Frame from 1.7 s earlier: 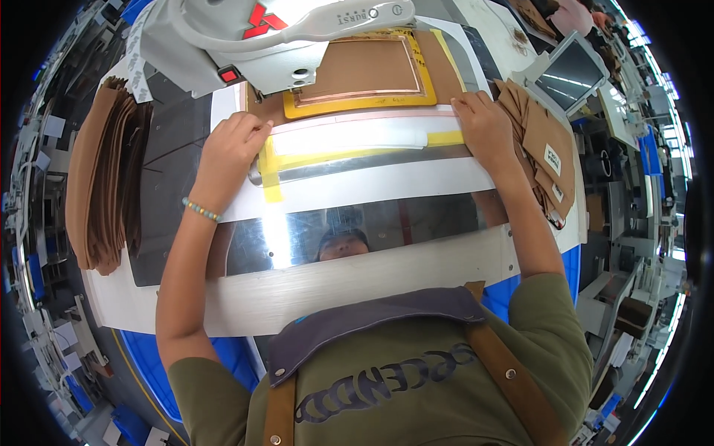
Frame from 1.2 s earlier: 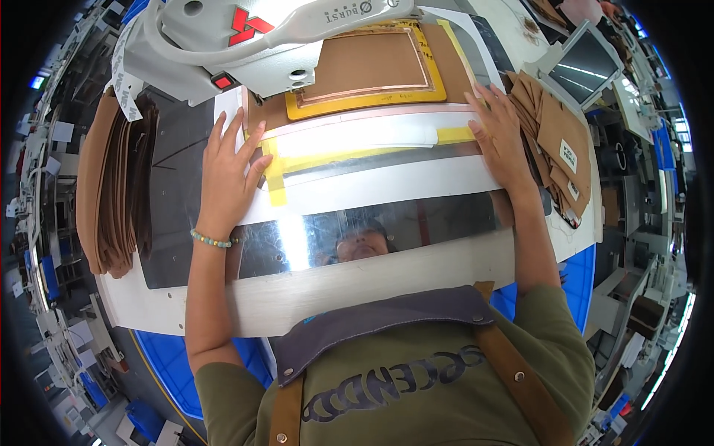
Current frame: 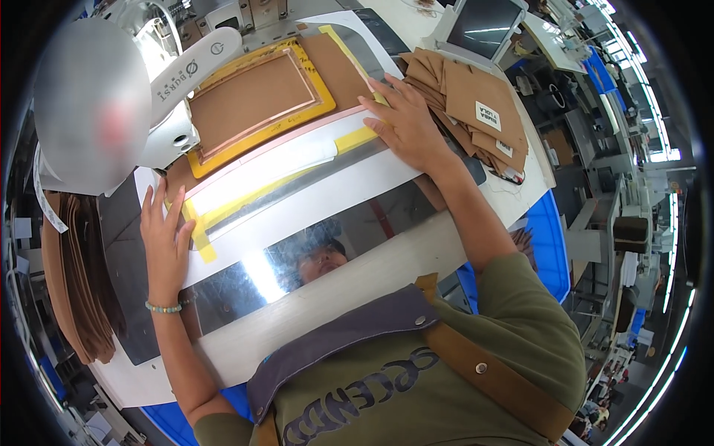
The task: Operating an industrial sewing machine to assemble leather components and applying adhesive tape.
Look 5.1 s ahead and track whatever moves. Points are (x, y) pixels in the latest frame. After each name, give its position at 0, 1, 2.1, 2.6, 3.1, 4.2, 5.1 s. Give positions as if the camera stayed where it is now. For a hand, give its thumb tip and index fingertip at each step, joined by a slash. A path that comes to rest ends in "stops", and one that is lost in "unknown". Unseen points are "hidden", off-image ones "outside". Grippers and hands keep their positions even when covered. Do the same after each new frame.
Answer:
brown fabric pocket piece with white label: (477, 101) (464, 77) (380, 87) (428, 41) (268, 69) (246, 107) (257, 96)
right hand: (367, 123)/(362, 100) (475, 85)/(475, 80) (404, 98)/(373, 79) (444, 43)/(438, 29) (285, 55)/(276, 55) (238, 121)/(225, 123) (231, 150)/(211, 156)

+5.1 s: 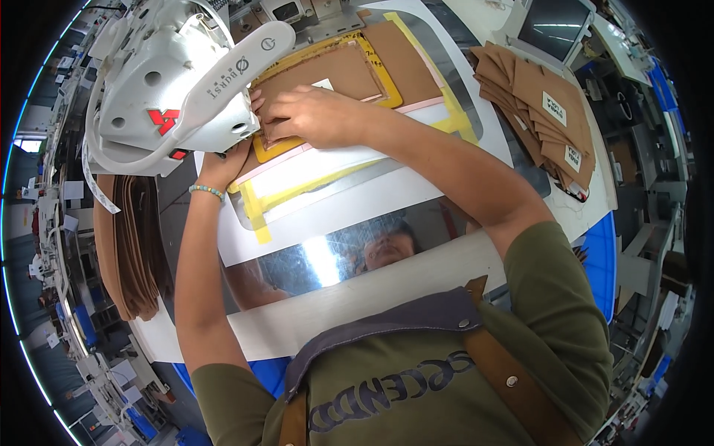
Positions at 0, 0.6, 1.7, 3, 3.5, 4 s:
brown fabric pocket piece with white label: (320, 83) (318, 83) (322, 75) (333, 139) (330, 143) (330, 145)
left hand: (256, 123)/(259, 100) (242, 135)/(243, 120) (246, 131)/(246, 110) unknown
right hand: (293, 134)/(272, 139) (295, 126)/(276, 134) (293, 119)/(276, 126) (305, 141)/(286, 142) (302, 142)/(283, 140) (298, 144)/(282, 140)

